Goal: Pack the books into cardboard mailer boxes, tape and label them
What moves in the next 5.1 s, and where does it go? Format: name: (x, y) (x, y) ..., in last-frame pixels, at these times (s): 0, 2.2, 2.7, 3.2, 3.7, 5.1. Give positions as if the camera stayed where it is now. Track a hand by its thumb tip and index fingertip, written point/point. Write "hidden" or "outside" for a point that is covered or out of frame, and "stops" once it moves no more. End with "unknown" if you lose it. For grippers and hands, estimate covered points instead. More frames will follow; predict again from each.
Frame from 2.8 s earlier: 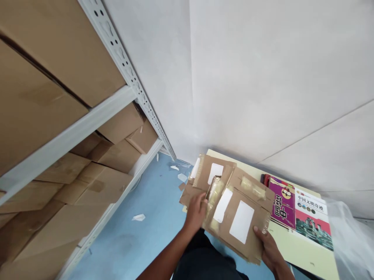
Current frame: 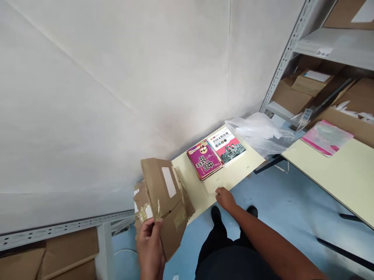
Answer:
small cardboard box with white label: (164, 204) (363, 94) outside outside outside outside
left hand: (160, 218)/(156, 220) (311, 141)/(299, 145) (355, 141)/(345, 147) outside outside outside
right hand: (217, 197)/(213, 190) (330, 143)/(320, 124) outside outside outside outside

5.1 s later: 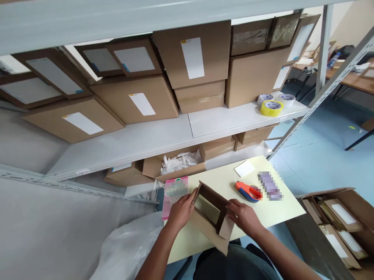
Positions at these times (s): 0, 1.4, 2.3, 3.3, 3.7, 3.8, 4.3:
small cardboard box with white label: (212, 214) (217, 209) (219, 211) (203, 218) (208, 219) (209, 219) (214, 217)
orange and blue tape dispenser: (248, 191) (244, 190) (245, 176) (233, 200) (228, 205) stops
left hand: (191, 203)/(197, 188) (205, 216)/(201, 207) (205, 213)/(205, 206) (203, 207)/(208, 210) (194, 212)/(198, 216) (193, 213)/(197, 217) (199, 210)/(202, 218)
right hand: (229, 213)/(226, 210) (249, 189)/(246, 188) (244, 187)/(245, 187) (225, 204)/(228, 205) (217, 209)/(221, 206) stops

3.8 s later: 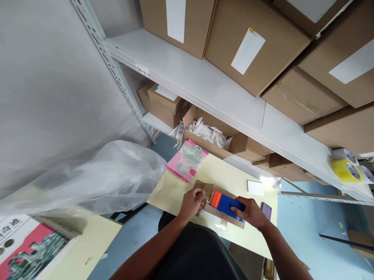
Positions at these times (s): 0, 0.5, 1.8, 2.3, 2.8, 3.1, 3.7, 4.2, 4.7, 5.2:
small cardboard box with white label: (216, 208) (216, 209) (219, 206) (221, 206) (220, 204) (221, 203) stops
orange and blue tape dispenser: (226, 205) (226, 204) (248, 214) (249, 217) (250, 216) (260, 223) (260, 222) (259, 220) (252, 213) (248, 215)
left hand: (204, 191)/(204, 196) (206, 191)/(204, 199) (213, 206)/(218, 189) (216, 209)/(223, 192) (220, 218)/(230, 190) (219, 214)/(230, 193) (218, 211)/(232, 197) stops
right hand: (231, 207)/(233, 208) (232, 206)/(232, 206) (254, 217)/(257, 219) (252, 220)/(256, 224) (254, 222)/(257, 221) (263, 227)/(268, 231) (264, 227)/(269, 229) (263, 224)/(269, 226) (253, 217)/(252, 219) (249, 217)/(253, 207)

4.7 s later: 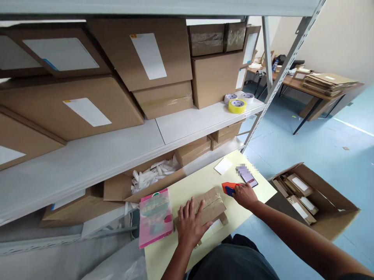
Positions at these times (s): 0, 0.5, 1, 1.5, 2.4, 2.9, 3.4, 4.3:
small cardboard box with white label: (206, 212) (205, 212) (201, 216) (201, 218) (197, 211) (198, 219) (193, 217) (194, 223)
left hand: (208, 222)/(203, 201) (209, 221)/(204, 201) (209, 220)/(204, 201) (184, 221)/(175, 214) (183, 238)/(179, 228) (182, 232)/(179, 224) (178, 243)/(181, 233) (192, 246)/(186, 226)
right hand: (233, 193)/(236, 193) (226, 200)/(222, 188) (216, 213)/(215, 194) (218, 206)/(217, 196) (223, 220)/(219, 210) (219, 212)/(217, 204) (222, 216)/(220, 215) (215, 200)/(213, 192)

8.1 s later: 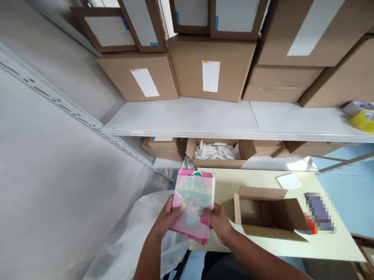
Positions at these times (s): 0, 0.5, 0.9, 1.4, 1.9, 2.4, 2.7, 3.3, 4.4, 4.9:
small cardboard box with white label: (268, 213) (268, 213) (268, 213) (262, 206) (259, 211) (260, 215) (261, 214) (262, 214) hidden (265, 215)
pink book in translucent wrap: (193, 205) (237, 207) (284, 215) (267, 206) (273, 207) (280, 211) (278, 210) (280, 209) (277, 217) (272, 215)
left hand: (184, 205)/(182, 195) (237, 233)/(225, 197) (257, 231)/(268, 207) (262, 208)/(269, 200) (270, 209)/(281, 203) (267, 217)/(279, 210) (265, 218)/(275, 205) (267, 223)/(277, 205) (271, 215)/(273, 204) (274, 211)/(273, 205)
right hand: (201, 208)/(202, 212) (227, 237)/(223, 218) (292, 243)/(277, 232) (310, 219)/(305, 204) (304, 220)/(295, 205) (308, 219)/(297, 212) (309, 218)/(300, 220) (310, 220)/(299, 217) unknown

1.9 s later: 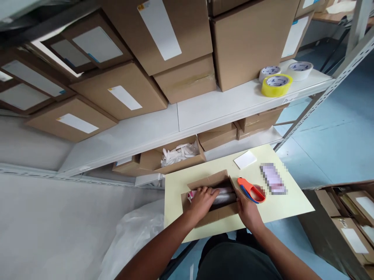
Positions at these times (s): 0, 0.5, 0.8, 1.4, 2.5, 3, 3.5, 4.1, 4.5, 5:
small cardboard box with white label: (214, 199) (214, 203) (215, 201) (217, 201) hidden (219, 201) (220, 204) stops
pink book in translucent wrap: (213, 195) (216, 197) (217, 196) (217, 195) (218, 202) (216, 201) (211, 204) stops
left hand: (208, 198)/(221, 188) (201, 207)/(215, 196) (203, 208)/(214, 193) (205, 212)/(213, 192) (212, 202)/(215, 192) (215, 198)/(217, 192) (194, 211)/(196, 201) (195, 211)/(199, 203) (196, 208)/(201, 206) (197, 222)/(202, 218)
right hand: (238, 199)/(234, 187) (240, 196)/(235, 192) (240, 195)/(237, 199) (240, 197)/(236, 196) unknown

